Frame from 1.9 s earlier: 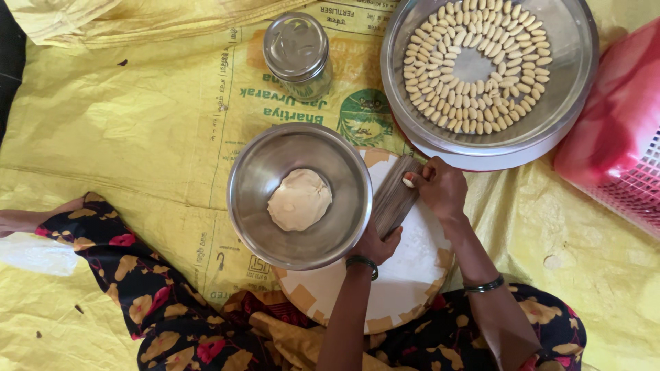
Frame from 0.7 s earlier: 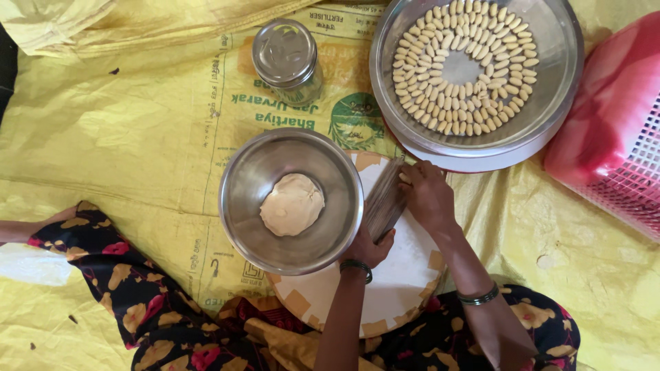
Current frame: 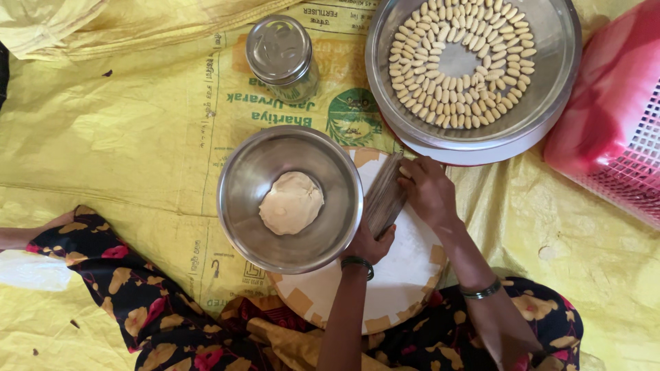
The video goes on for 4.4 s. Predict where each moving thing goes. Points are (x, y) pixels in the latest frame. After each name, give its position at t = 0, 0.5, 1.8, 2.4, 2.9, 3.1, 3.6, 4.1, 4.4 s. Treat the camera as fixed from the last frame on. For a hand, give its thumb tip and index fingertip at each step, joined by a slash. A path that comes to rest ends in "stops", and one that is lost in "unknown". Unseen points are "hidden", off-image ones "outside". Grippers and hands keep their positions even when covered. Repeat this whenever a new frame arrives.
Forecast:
small dough piece: (405, 173) hidden (409, 211) stops
small dough piece: hidden hidden hidden hidden hidden hidden hidden (348, 180) (393, 188)
ridged wooden board: (384, 198) (390, 197) (398, 192) (398, 193) (399, 192) (398, 192) (398, 191) (381, 211) (383, 196)
left hand: (394, 230)/(359, 197) (394, 229)/(360, 196) (399, 239)/(379, 210) (396, 236)/(376, 212) (397, 233)/(380, 215) (396, 234)/(379, 219) (397, 235)/(385, 210) (392, 229)/(369, 201) (393, 227)/(362, 203)
right hand: (401, 180)/(404, 162) (421, 201)/(421, 190) (316, 187)/(307, 186) (317, 205)/(309, 191) (317, 192)/(313, 190) (317, 200)/(316, 194) (308, 199)/(305, 195) (354, 184)/(352, 171) (396, 187)/(390, 179)

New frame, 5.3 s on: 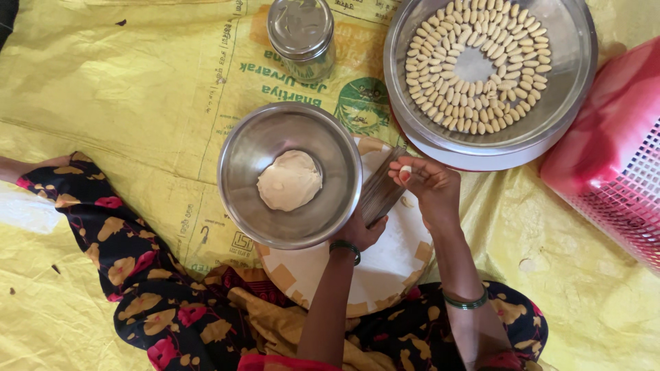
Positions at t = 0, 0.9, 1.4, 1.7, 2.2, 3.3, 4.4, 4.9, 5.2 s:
small dough piece: (405, 170) (404, 166) (401, 168) (405, 170) (406, 168) (425, 163) (415, 172) hidden hidden
right hand: (403, 175)/(403, 160) (412, 168)/(408, 158) (406, 174)/(403, 159) (406, 174)/(404, 161) (408, 172)/(406, 159) (417, 166)/(418, 155) (418, 169)/(415, 159) (392, 176)/(394, 168) (385, 181)/(389, 177)

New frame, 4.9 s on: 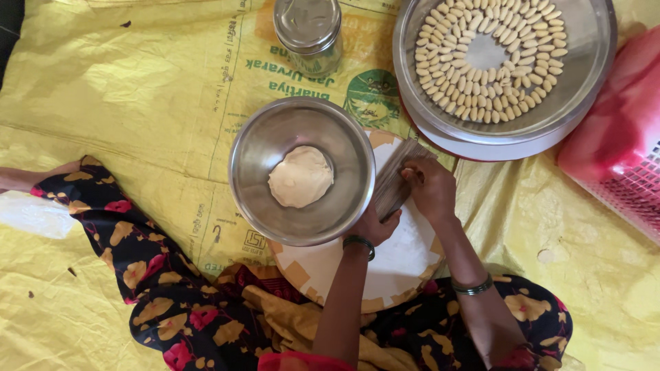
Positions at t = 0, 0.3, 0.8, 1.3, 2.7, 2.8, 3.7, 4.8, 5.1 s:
small dough piece: hidden hidden hidden hidden (418, 160) (418, 158) hidden (433, 194) (433, 194)
ridged wooden board: (394, 181) (394, 181) (392, 181) (392, 182) (395, 182) (396, 181) (399, 179) (409, 177) (412, 176)
left hand: (400, 214)/(368, 179) (400, 215)/(369, 182) (400, 214)/(366, 182) (399, 215)/(367, 181) (400, 215)/(368, 182) (399, 216)/(368, 182) (399, 215)/(367, 179) (403, 222)/(395, 198) (404, 222)/(391, 197)
right hand: (406, 171)/(408, 163) (399, 176)/(402, 172) (398, 174)/(416, 174) (407, 168)/(418, 172) (418, 152)/(435, 155) (420, 149)/(436, 151) (437, 180)/(435, 167) (335, 183)/(332, 172) (327, 186)/(330, 180)

